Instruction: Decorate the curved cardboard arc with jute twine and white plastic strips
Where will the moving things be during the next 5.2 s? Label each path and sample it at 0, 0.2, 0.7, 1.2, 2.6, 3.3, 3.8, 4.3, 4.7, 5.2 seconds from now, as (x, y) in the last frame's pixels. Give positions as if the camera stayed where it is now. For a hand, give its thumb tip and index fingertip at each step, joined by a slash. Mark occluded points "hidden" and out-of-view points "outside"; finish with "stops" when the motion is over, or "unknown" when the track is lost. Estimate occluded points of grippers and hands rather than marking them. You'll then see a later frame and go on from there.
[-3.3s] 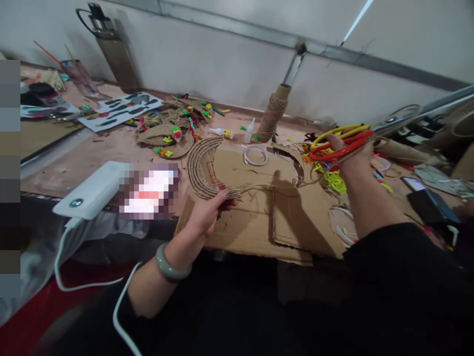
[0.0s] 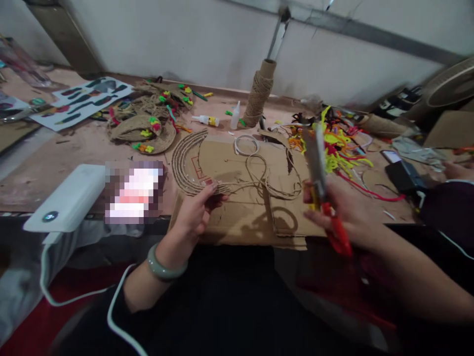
twine-covered cardboard arc: (185, 169) (178, 167) (184, 170) (189, 169) (184, 166) (180, 164) (181, 165) (179, 164) (177, 164) (182, 164)
red and yellow handled scissors: (323, 193) (289, 223) (285, 219) (286, 220) (279, 216) (277, 216) (276, 217) (275, 216) (271, 214) (259, 188)
left hand: (219, 185)/(216, 187) (216, 186)/(213, 185) (222, 190)/(221, 190) (226, 191)/(225, 188) (230, 191)/(226, 189) (229, 192)/(224, 187) (230, 193)/(226, 189) (230, 193)/(227, 188) (229, 191)/(224, 189) (226, 186)/(221, 186)
right hand: (296, 217)/(294, 192) (289, 244)/(278, 216) (278, 237)/(272, 210) (280, 237)/(271, 211) (271, 235)/(266, 210) (268, 235)/(264, 214) (269, 235)/(264, 219) (266, 236)/(259, 213) (263, 228)/(260, 213) (264, 199)/(256, 184)

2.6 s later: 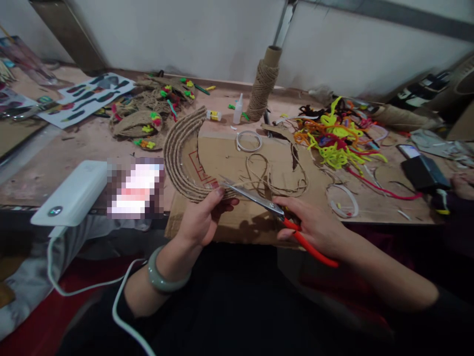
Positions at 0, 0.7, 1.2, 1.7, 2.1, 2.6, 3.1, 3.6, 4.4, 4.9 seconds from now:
twine-covered cardboard arc: (180, 161) (175, 160) (176, 160) (174, 159) (172, 159) (178, 160) (185, 144) (182, 153) (182, 147) (195, 151)
red and yellow handled scissors: (281, 214) (279, 214) (278, 214) (276, 214) (272, 211) (262, 184) (257, 163) stops
left hand: (228, 187)/(225, 185) (227, 188)/(223, 184) (228, 189)/(225, 185) (228, 189)/(225, 185) (226, 188)/(223, 185) (225, 182)/(221, 182) (227, 166)/(224, 166) (218, 172)/(217, 164) (214, 167)/(212, 159) (207, 165)/(210, 164)
right hand: (273, 233)/(268, 207) (269, 233)/(266, 211) (269, 234)/(265, 216) (267, 234)/(260, 210) (264, 225)/(261, 210) (266, 195)/(259, 180) (246, 132)/(241, 133) (220, 159)/(218, 169) (218, 166)/(223, 175) (222, 168)/(228, 177)

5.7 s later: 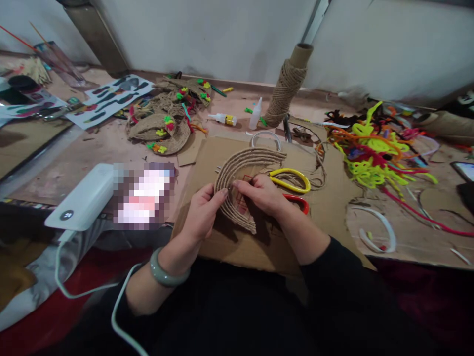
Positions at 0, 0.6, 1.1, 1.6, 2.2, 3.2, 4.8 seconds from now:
twine-covered cardboard arc: (231, 180) (233, 185) (233, 192) (230, 197) (228, 202) (245, 259) (273, 231)
red and yellow handled scissors: (273, 184) (273, 184) (273, 184) (273, 184) (273, 184) (263, 185) (286, 210)
left hand: (228, 190)/(229, 190) (231, 192)/(232, 191) (227, 190)/(225, 196) (227, 188)/(225, 194) (224, 185)/(223, 191) (231, 197)/(228, 194) (225, 201)/(221, 197)
right hand: (231, 183)/(239, 198) (234, 181)/(238, 190) (236, 178)/(237, 186) (246, 164)/(246, 186) (264, 155)/(248, 165) (287, 198)/(276, 184) (292, 228)/(283, 213)

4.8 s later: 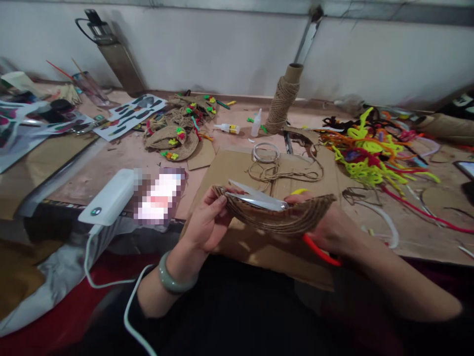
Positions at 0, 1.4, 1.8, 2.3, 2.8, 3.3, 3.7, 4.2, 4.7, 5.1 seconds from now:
twine-covered cardboard arc: (273, 220) (264, 223) (252, 209) (253, 216) (250, 214) (246, 198) (239, 194) (232, 191) (227, 182) (221, 181)
red and yellow handled scissors: (286, 206) (275, 197) (259, 191) (257, 195) stops
left hand: (230, 195)/(227, 192) (227, 193)/(222, 191) (223, 187)/(220, 185) (225, 188)/(222, 186) (234, 195)/(232, 193) (236, 195)/(234, 197) (242, 199)/(241, 200) (247, 206)/(246, 204) (221, 189)/(218, 193) (218, 189)/(217, 187)
right hand: (293, 223)/(284, 209) (279, 211)/(276, 205) (275, 193)/(269, 191) (282, 177)/(277, 187) (282, 188)/(279, 193) (286, 185)/(280, 190) (276, 192)/(270, 196) (267, 198)/(263, 199) (269, 199)/(268, 202) (271, 142)/(264, 140)

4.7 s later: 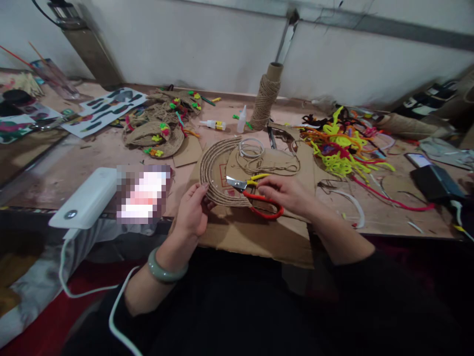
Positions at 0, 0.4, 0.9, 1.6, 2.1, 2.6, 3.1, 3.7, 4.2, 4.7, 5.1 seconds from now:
twine-covered cardboard arc: (215, 176) (209, 176) (217, 178) (220, 186) (220, 190) (225, 184) (227, 172) stops
coiled white plastic strip: (251, 149) (249, 148) (249, 145) (285, 161) (241, 197) (246, 182) (248, 173) (253, 168) (233, 184) (237, 200) (238, 201)
left hand: (210, 183)/(207, 187) (206, 183)/(206, 182) (211, 184)/(210, 188) (211, 183)/(213, 181) (220, 186)/(221, 183) (221, 186)/(221, 182) (224, 189)/(226, 185) (223, 188)/(225, 184) (222, 189)/(224, 181) (222, 184)/(224, 182) (218, 184)/(221, 183)
right hand: (256, 190)/(255, 194) (256, 138)/(250, 136) (250, 138)/(247, 139) (286, 141)/(283, 141) (228, 178)/(233, 185) (238, 164)/(242, 169) (245, 153)/(249, 160) (259, 145)/(259, 150) (240, 174)/(238, 180) (232, 185)/(226, 188) (230, 194)/(234, 200)

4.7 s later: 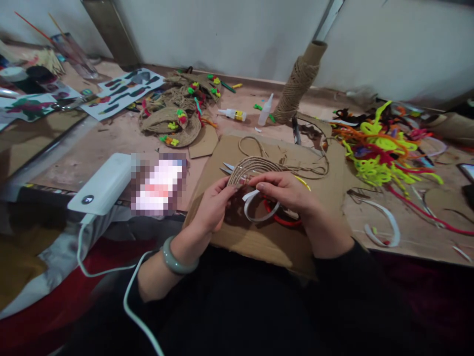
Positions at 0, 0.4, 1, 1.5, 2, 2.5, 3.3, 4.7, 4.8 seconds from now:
right hand: (254, 185)/(245, 187) (250, 195)/(253, 201) (253, 183)/(252, 189) (248, 185)/(244, 187) (245, 187)/(246, 189) (244, 187)/(245, 188) (244, 187)/(246, 188) (254, 181)/(258, 182) (254, 180)/(258, 180)

